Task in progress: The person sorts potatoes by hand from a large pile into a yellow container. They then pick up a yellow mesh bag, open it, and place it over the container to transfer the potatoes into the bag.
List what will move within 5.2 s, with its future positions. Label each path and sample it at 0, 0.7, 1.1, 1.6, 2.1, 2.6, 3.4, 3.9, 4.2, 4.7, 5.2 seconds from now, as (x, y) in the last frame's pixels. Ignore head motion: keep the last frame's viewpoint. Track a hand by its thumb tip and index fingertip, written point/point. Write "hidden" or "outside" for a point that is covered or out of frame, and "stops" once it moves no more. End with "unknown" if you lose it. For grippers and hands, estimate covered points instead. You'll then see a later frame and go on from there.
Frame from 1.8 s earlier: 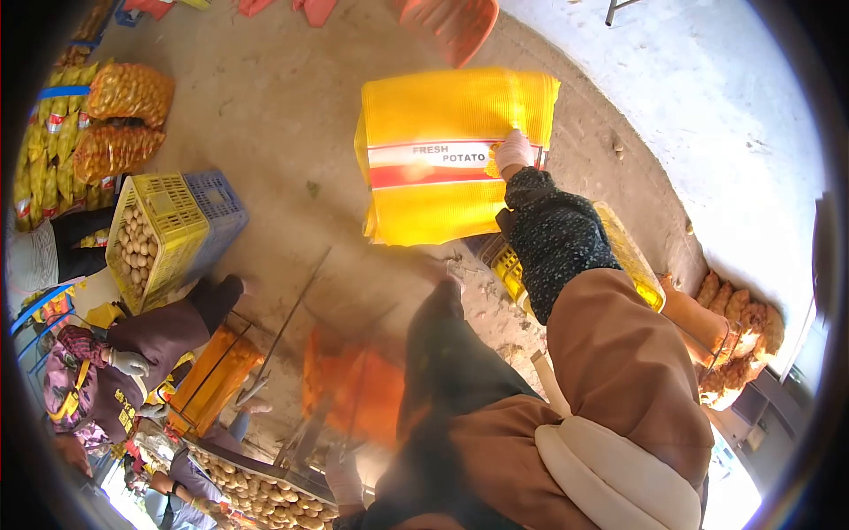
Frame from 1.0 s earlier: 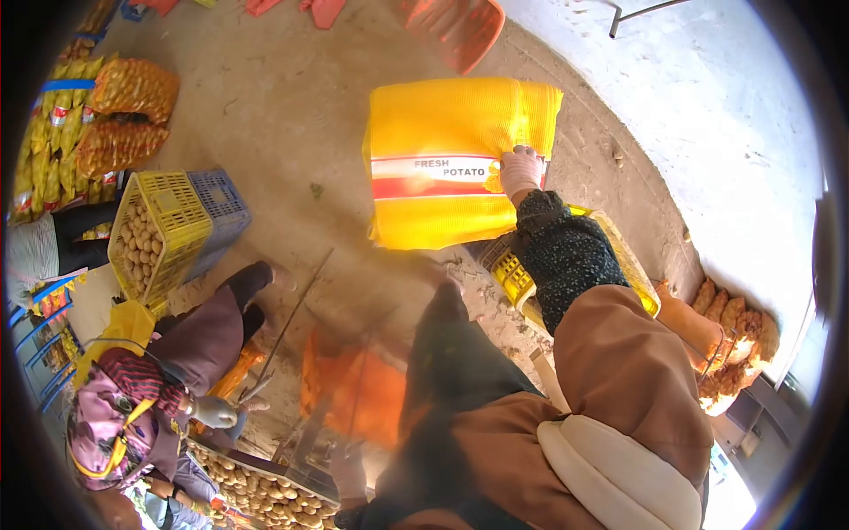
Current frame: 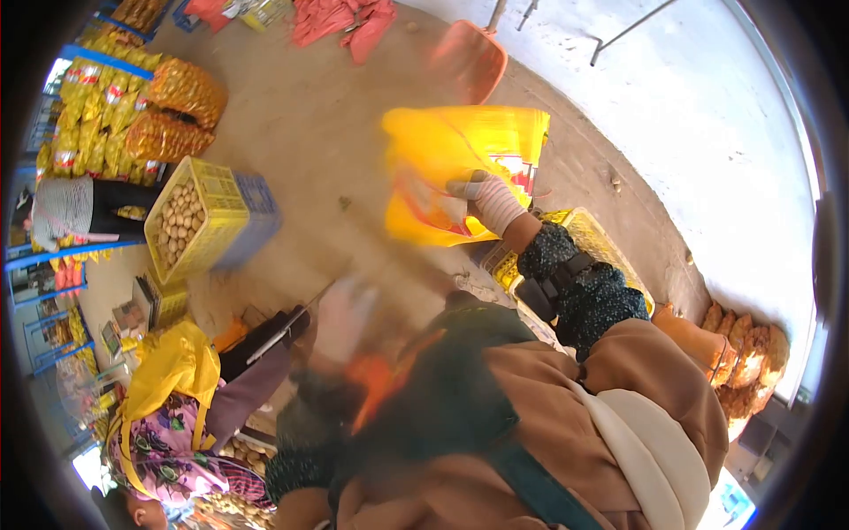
yellow mesh potato bag: (435, 175) (395, 233) (365, 280) (303, 416) (313, 465) (339, 464) (348, 359) (294, 378) (315, 363) (302, 405) (292, 386)
left hand: (373, 294)/(364, 275) (348, 269)/(350, 262) (341, 370)/(328, 359) (331, 442)/(333, 434) (352, 485)/(345, 478) (337, 487)/(329, 476) (363, 399)/(361, 398) (327, 406)/(307, 398) (321, 408)/(310, 398) (294, 426)/(289, 417) (275, 402)/(273, 392)
right hand: (449, 183)/(446, 182) (414, 170)/(391, 175) (363, 224)/(349, 207) (362, 465)/(349, 463) (324, 498)/(325, 488) (338, 485)/(338, 478) (291, 302)/(292, 295) (316, 415)/(308, 407) (332, 383)/(328, 381) (316, 392)/(313, 387) (311, 350)/(304, 340)

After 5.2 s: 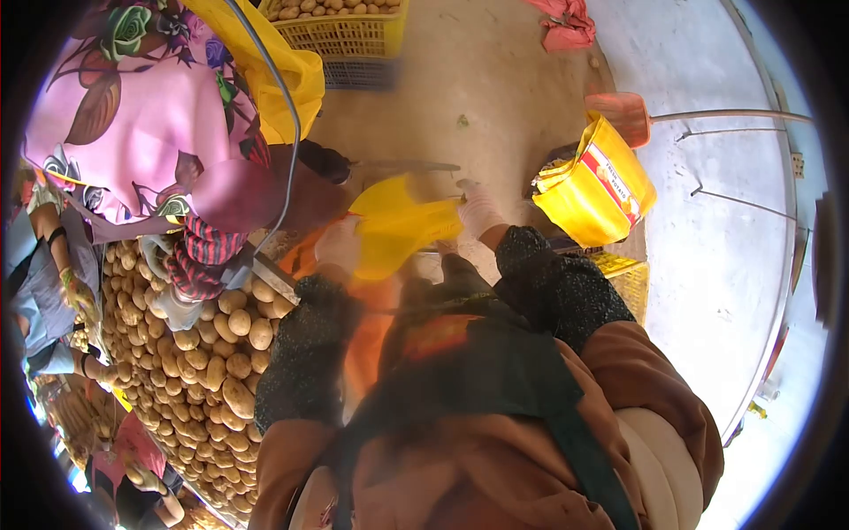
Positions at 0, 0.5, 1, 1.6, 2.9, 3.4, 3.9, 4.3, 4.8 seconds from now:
yellow mesh potato bag: (398, 225) (399, 215) (402, 216) (411, 239) (416, 244) (423, 239) (407, 220) stops
left hand: (357, 231)/(357, 218) (359, 182)/(361, 173) (368, 186)/(364, 185) (367, 247)/(357, 239) (372, 260)/(367, 262) (375, 252)/(363, 248) (377, 278)/(361, 264) (403, 345)/(381, 339) (366, 466)/(354, 470)
right hand: (459, 204)/(456, 189) (456, 179)/(452, 172) (459, 182)/(453, 167) (468, 247)/(478, 227) (463, 277)/(467, 274) (464, 271)/(461, 277) (466, 283)/(460, 273) (455, 258)/(453, 256) (444, 273)/(441, 270)

